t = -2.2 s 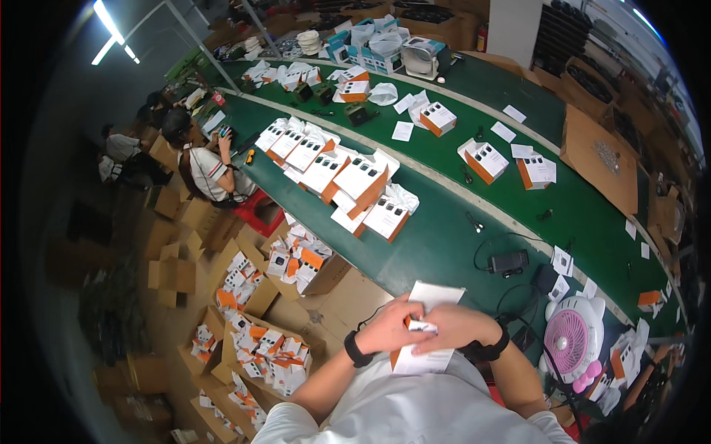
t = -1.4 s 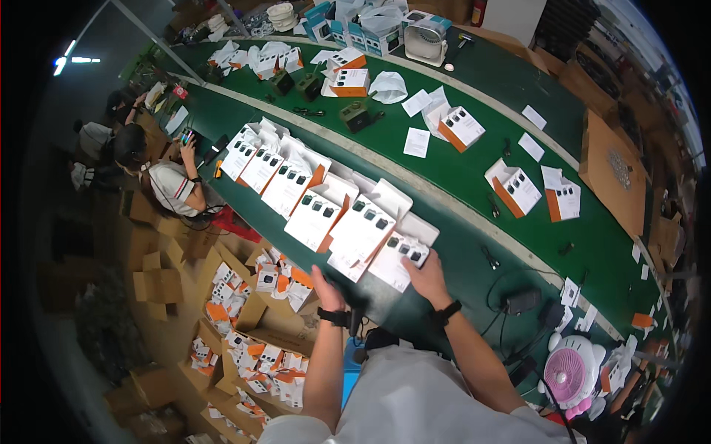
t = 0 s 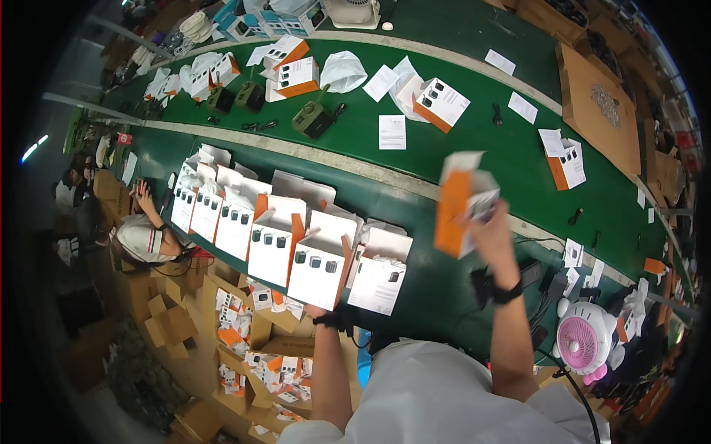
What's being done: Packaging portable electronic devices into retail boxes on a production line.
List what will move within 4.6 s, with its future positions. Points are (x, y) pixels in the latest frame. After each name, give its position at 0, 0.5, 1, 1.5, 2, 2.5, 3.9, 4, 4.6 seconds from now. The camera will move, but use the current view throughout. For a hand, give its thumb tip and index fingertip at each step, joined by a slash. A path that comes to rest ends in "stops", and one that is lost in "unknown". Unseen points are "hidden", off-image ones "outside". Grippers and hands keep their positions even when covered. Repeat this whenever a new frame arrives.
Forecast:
white and orange retail box: (464, 206) (375, 282) (358, 273) stops
white and orange retail box: (567, 164) (567, 164) (567, 164) (578, 174) (535, 191) (536, 192) (207, 216) (210, 205) (210, 205)
white and orange retail box: (441, 104) (441, 104) (441, 104) (441, 104) (441, 104) (441, 104) (441, 104) (441, 104) (538, 143)
right hand: (457, 222)/(487, 203) (397, 286)/(429, 263) (488, 187)/(499, 188) (572, 166)/(588, 172) (536, 179)/(554, 183) (538, 189)/(548, 185) (221, 194)/(240, 184) (224, 195)/(244, 182) (522, 153)/(522, 157)

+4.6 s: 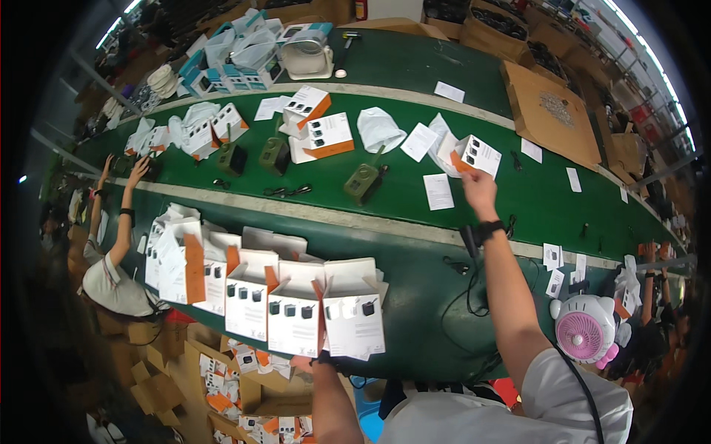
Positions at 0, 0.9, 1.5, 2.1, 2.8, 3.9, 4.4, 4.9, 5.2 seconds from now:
white and orange retail box: (477, 159) (498, 220) (513, 229) (513, 229) (513, 229) (513, 229) (528, 230) stops
green portable radio: (363, 182) (363, 182) (363, 182) (363, 182) (417, 197) (510, 286) (567, 269) (530, 249) (521, 245)
white plastic bag: (443, 144) (443, 144) (467, 176) (464, 217) (445, 255) (582, 276) (595, 251) (571, 222) (546, 228)
left hand: (339, 336)/(340, 339) (457, 338)/(460, 334) (450, 226)/(441, 216) (430, 243)/(429, 239) (416, 263)/(412, 268) (561, 302)/(559, 298) (539, 197)/(527, 194) (506, 228)/(505, 222) (498, 239)/(497, 230)
right hand: (464, 173)/(465, 176) (488, 216)/(497, 209) (462, 216)/(467, 212) (464, 237)/(467, 231) (426, 204)/(432, 190) (532, 302)/(539, 281) (586, 266)/(582, 258) (539, 243)/(554, 225) (534, 249)/(541, 225)

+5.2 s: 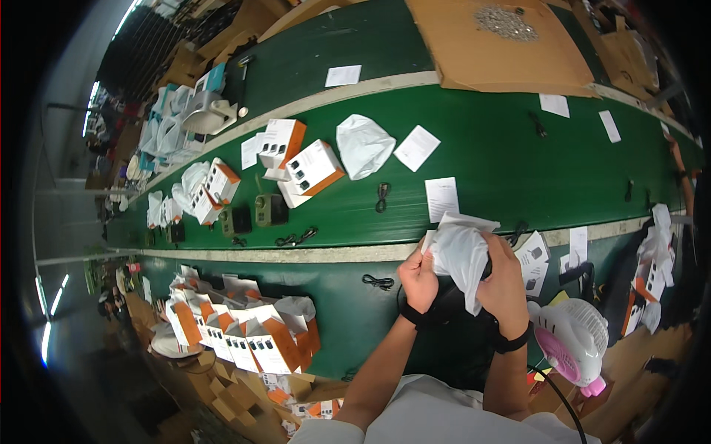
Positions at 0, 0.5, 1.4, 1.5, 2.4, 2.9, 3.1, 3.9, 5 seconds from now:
white and orange retail box: (481, 225) (485, 220) (605, 159) stops
green portable radio: (472, 253) (498, 218) (540, 147) (540, 147) hidden hidden hidden hidden hidden
green portable radio: (270, 210) (270, 210) (389, 288) (398, 297) outside outside outside (593, 430) (604, 434)
white plastic bag: (460, 253) (491, 231) (621, 160) stops
white plastic bag: (363, 145) (363, 145) (408, 215) (408, 249) outside outside outside (540, 430) outside
left hand: (432, 252)/(433, 239) (455, 211)/(451, 200) (349, 304)/(336, 267) (360, 321)/(353, 280) (398, 438)/(398, 434) outside outside (519, 423)/(529, 397) outside
right hand: (469, 271)/(478, 234) (503, 248)/(506, 223) (394, 219)/(399, 209) (390, 249)/(398, 245) (567, 428)/(556, 404) outside outside (541, 426)/(586, 384) outside/(604, 396)

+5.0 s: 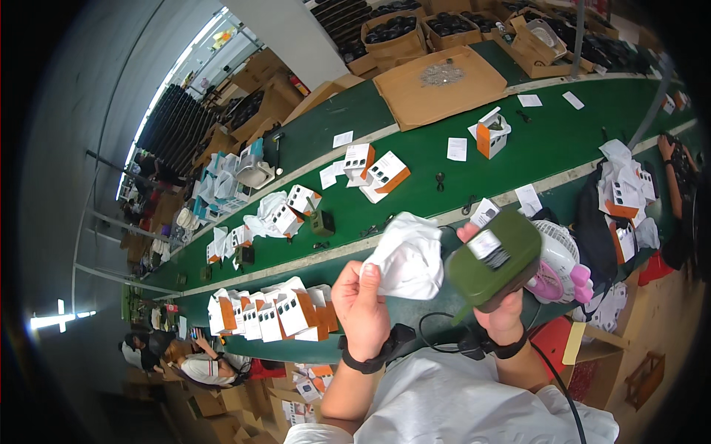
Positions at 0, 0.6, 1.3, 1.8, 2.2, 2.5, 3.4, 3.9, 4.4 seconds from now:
white and orange retail box: (387, 175) (387, 175) (386, 170) (401, 181) (413, 191) (443, 175) (475, 160) stops
green portable radio: (493, 260) (421, 258) (462, 164) (399, 182) (405, 188) (437, 171) (462, 144) (478, 127) (478, 127)
green portable radio: (322, 222) (322, 222) (322, 222) (322, 222) (322, 222) (322, 222) (367, 211) (356, 168) (395, 221)
white plastic bag: (407, 256) (402, 252) (462, 159) (401, 197) (408, 204) (435, 178) (473, 157) stops
white plastic bag: (272, 205) (272, 205) (272, 205) (272, 205) (272, 205) (272, 205) (274, 206) (336, 178) (330, 200)
left hand: (368, 262)/(379, 276) (423, 267)/(417, 274) (397, 187)/(393, 189) (389, 209)/(388, 195) (398, 215)/(395, 202) (424, 187)/(421, 172) (270, 215)/(266, 216) (345, 214)/(347, 210) (358, 224)/(360, 228)
right hand: (492, 295)/(485, 242) (411, 281)/(432, 249) (443, 135)/(446, 123) (390, 184)/(394, 170) (405, 193)/(395, 180) (395, 174)/(393, 164) (368, 222)/(379, 205) (360, 189)/(388, 151) (399, 234)/(406, 206)

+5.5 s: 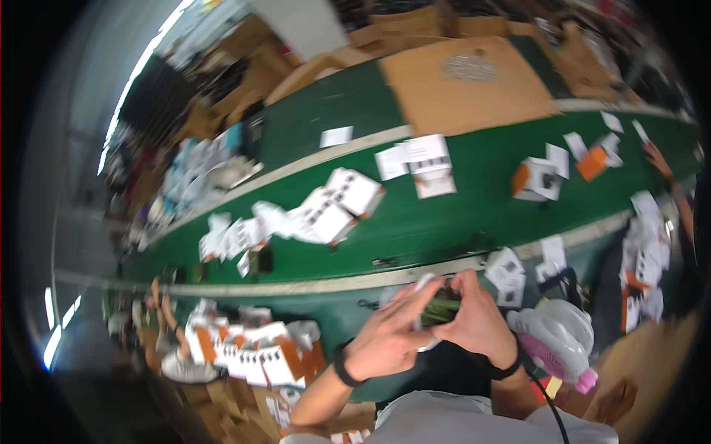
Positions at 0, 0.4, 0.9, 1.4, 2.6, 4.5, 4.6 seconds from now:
white and orange retail box: (430, 163) (430, 163) (458, 207) (464, 249) (546, 185) stops
green portable radio: (441, 306) (529, 252) (529, 265) (464, 248) hidden hidden hidden
green portable radio: (260, 261) (260, 261) (260, 261) (260, 261) (260, 261) (354, 344) (356, 346)
white plastic bag: (424, 305) (523, 245) (516, 261) (459, 256) (560, 182) stops
white plastic bag: (280, 221) (280, 221) (280, 221) (280, 221) (387, 255) (360, 333) (365, 324)
left hand: (421, 340)/(428, 343) (490, 227)/(502, 224) (471, 190)/(470, 188) (442, 239)/(440, 239) (321, 264)/(331, 266) (331, 324)/(346, 335) (334, 322)/(346, 333)
right hand: (438, 325)/(454, 283) (504, 252)/(523, 233) (503, 265)/(525, 244) (466, 255)/(474, 228) (390, 248)/(393, 228) (373, 362)/(385, 328) (375, 357)/(386, 326)

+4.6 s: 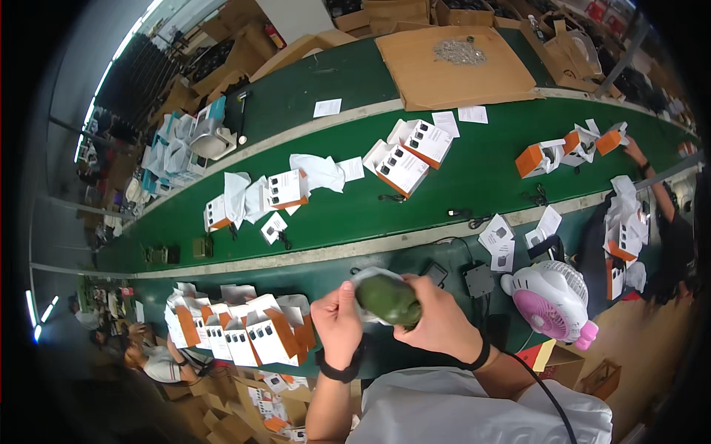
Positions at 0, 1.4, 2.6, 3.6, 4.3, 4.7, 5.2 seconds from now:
white and orange retail box: (400, 169) (420, 183) (554, 161) stops
white and orange retail box: (428, 142) (428, 142) (442, 147) (324, 264) stops
green portable radio: (388, 301) (418, 187) hidden hidden hidden hidden hidden
green portable radio: (202, 246) (202, 246) (202, 246) (202, 246) (202, 246) (215, 244) (226, 239)
white plastic bag: (372, 291) (418, 196) (577, 150) (577, 150) (577, 150) hidden hidden
white plastic bag: (318, 172) (318, 172) (318, 172) (332, 281) (292, 372) (250, 369) (274, 393)
left hand: (349, 284)/(360, 298) (409, 220)/(406, 200) (444, 163)/(433, 160) (303, 300)/(302, 283) (251, 387)/(255, 388) (257, 386)/(257, 390) (303, 415)/(306, 409)
right hand: (396, 320)/(406, 284) (431, 194)/(428, 169) (508, 171)/(506, 166) (363, 317)/(363, 315) (287, 369)/(289, 357) (228, 250)/(212, 227) (233, 228)/(237, 229)

